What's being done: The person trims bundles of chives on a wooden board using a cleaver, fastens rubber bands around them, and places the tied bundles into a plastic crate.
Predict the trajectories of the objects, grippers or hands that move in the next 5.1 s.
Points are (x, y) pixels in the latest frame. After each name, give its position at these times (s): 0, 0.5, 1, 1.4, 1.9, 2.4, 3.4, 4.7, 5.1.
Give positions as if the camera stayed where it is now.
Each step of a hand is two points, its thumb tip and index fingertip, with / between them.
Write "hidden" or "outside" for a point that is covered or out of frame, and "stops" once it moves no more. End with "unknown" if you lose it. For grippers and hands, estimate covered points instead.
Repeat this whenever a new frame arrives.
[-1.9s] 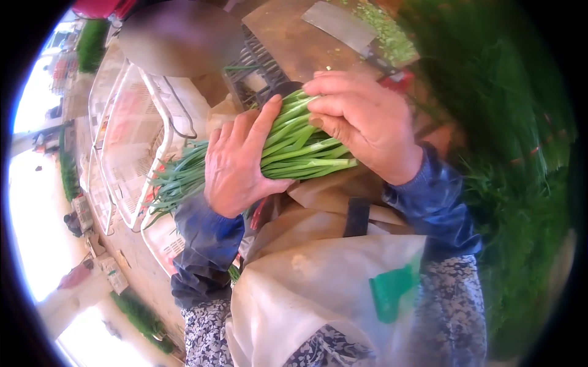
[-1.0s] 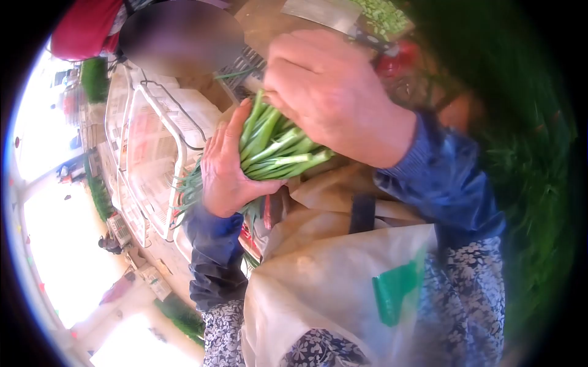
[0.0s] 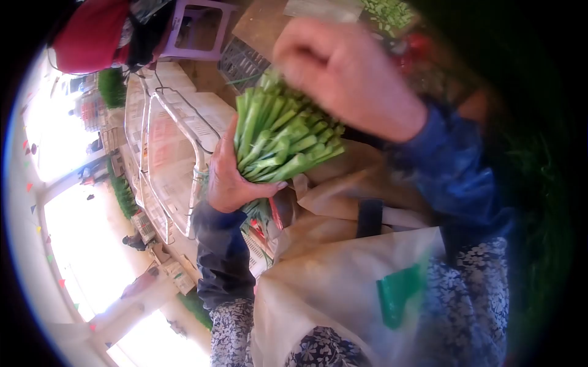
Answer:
tied chive bundle: (271, 151) (263, 145) (266, 141) (275, 149) (278, 151) (262, 157) (216, 247) (283, 215) (308, 205)
left hand: (278, 182)/(242, 114) (272, 179)/(253, 108) (273, 178)/(250, 107) (276, 185)/(244, 121) (275, 190)/(247, 128) (275, 179)/(234, 107) (173, 280)/(174, 261) (287, 232)/(286, 222) (327, 233)/(316, 225)
right hand: (297, 69)/(297, 57) (343, 131)/(347, 94) (332, 132)/(332, 119) (400, 91)/(405, 89) (308, 83)/(307, 93) (329, 55)/(333, 66) (205, 233)/(180, 242) (247, 64)/(236, 62) (245, 80)/(238, 80)

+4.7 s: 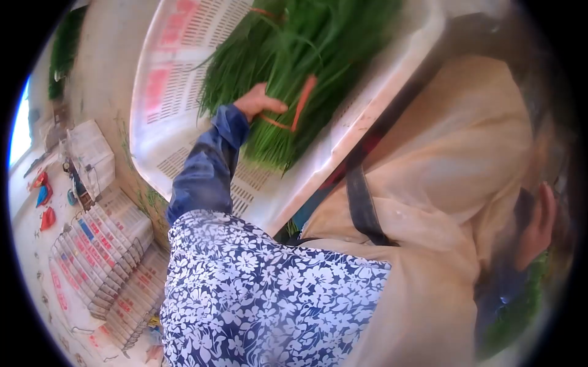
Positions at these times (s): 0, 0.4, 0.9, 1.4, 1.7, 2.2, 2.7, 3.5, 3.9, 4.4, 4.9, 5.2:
tied chive bundle: (299, 83) (308, 99) (316, 99) (316, 71) (316, 71) hidden hidden hidden hidden hidden hidden hidden
tied chive bundle: hidden hidden hidden hidden (504, 282) (504, 282) (512, 273) hidden (560, 196) (530, 183) (529, 171) (527, 166)
steel cleaver: (518, 260) (518, 260) (518, 260) (518, 260) (518, 260) (518, 260) (518, 260) (529, 224) (531, 211) (537, 241) (531, 235) (532, 229)
left hand: (283, 107)/(287, 89) (283, 142)/(278, 115) (291, 151)/(273, 125) (324, 110)/(330, 91) (321, 80)/(324, 64) (292, 45)/(288, 33) outside unknown
right hand: (540, 202)/(545, 185) (535, 187)/(537, 171) (533, 190)/(534, 176) (533, 227)/(538, 215) (474, 258)/(479, 256) (495, 279)/(501, 288) (515, 268)/(517, 280) unknown

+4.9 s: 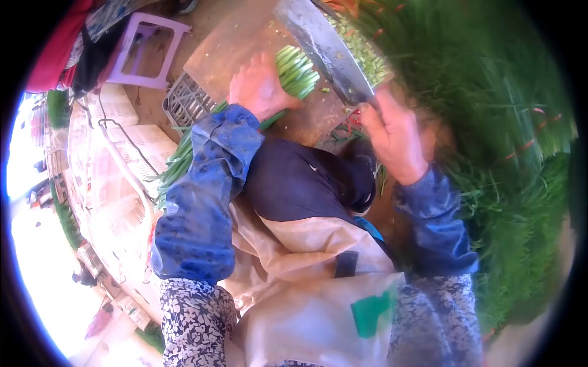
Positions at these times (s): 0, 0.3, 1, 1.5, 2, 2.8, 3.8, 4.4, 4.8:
tied chive bundle: (234, 115) (230, 125) (217, 136) (220, 131) (226, 125) (244, 111) (98, 185) (252, 177) (240, 214)
steel cleaver: (329, 53) (309, 59) (266, 43) (276, 63) (310, 47) (301, 46) hidden (237, 75) (237, 75)
left hand: (296, 100)/(269, 61) (293, 98)/(271, 71) (290, 96)/(270, 69) (293, 95)/(275, 65) (261, 128)/(218, 65) (268, 122)/(239, 71) (76, 224)/(65, 183) (127, 258)/(113, 241) (215, 241)/(210, 183)
right hand: (364, 106)/(367, 101) (349, 103)/(357, 99) (319, 68)/(332, 74) (325, 87)/(339, 94) (355, 82)/(359, 78) (332, 79)/(340, 81) (311, 122)/(303, 101) (361, 138)/(358, 145) (433, 138)/(451, 118)

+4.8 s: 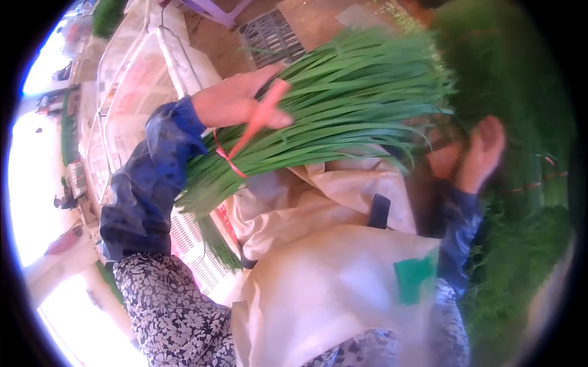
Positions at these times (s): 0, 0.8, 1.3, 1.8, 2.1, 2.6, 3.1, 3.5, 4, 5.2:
tied chive bundle: (312, 119) (284, 144) (271, 151) (274, 130) (325, 103) (307, 108) (295, 104) (308, 100) (353, 124) (264, 160)
left hand: (291, 122)/(299, 79) (293, 117)/(296, 82) (294, 121)/(298, 84) (239, 129)/(237, 83) (296, 117)/(293, 51) (258, 113)/(229, 44) (245, 125)/(201, 47) (266, 131)/(224, 49) (232, 127)/(191, 53) (148, 205)/(138, 171)
right hand: (476, 128)/(491, 118) (286, 191)/(280, 180) (291, 169)/(279, 153) (322, 163)/(310, 149) (413, 127)/(418, 104) (316, 193)/(321, 158) (313, 204)/(306, 148) (305, 190)/(306, 127) (346, 200)/(345, 165) (305, 205)/(263, 134)

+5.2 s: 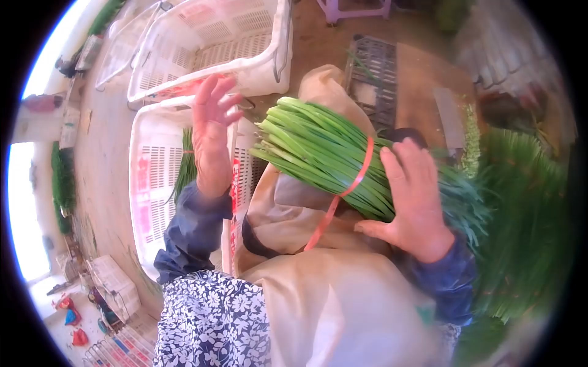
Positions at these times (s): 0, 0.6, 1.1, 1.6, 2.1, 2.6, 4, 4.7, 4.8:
tied chive bundle: (363, 165) (367, 151) hidden (408, 189) (406, 170) (394, 153) (415, 152) (403, 153) (403, 150)
left hand: (219, 121)/(217, 78) (298, 198)/(285, 128) (415, 52)/outside (397, 217)/(426, 109) (388, 196)/(416, 87) (377, 178)/(403, 97) (427, 171)/(424, 110) (422, 166)/(424, 110) (421, 164)/(421, 109)
right hand: (365, 220)/(386, 148) (374, 181)/(391, 103) unknown

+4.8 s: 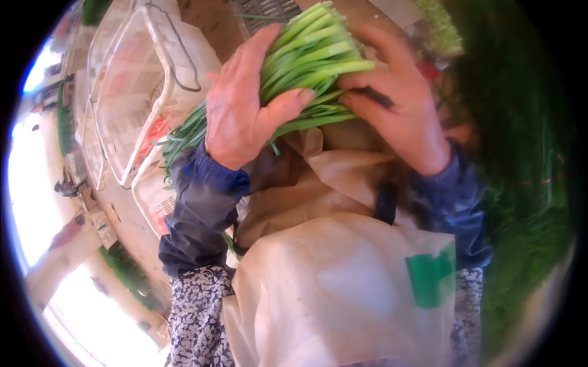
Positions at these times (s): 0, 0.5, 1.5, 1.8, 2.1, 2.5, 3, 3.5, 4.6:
tied chive bundle: (280, 92) (286, 86) (278, 87) (285, 85) (280, 102) (281, 98) (279, 99) (278, 96) (287, 76)
left hand: (308, 92)/(274, 30) (307, 94)/(278, 20) (299, 109)/(249, 28) (282, 151)/(253, 45) (267, 148)/(238, 48) (272, 147)/(253, 53) (264, 137)/(251, 55) (261, 136)/(255, 53) (266, 123)/(247, 34)
right hand: (353, 102)/(345, 81) (373, 89)/(373, 63) (382, 55)/(387, 43) (438, 92)/(441, 87) (414, 89)/(416, 71) (357, 47)/(352, 44) (403, 55)/(407, 51) (372, 16)/(364, 13) (355, 99)/(361, 54)

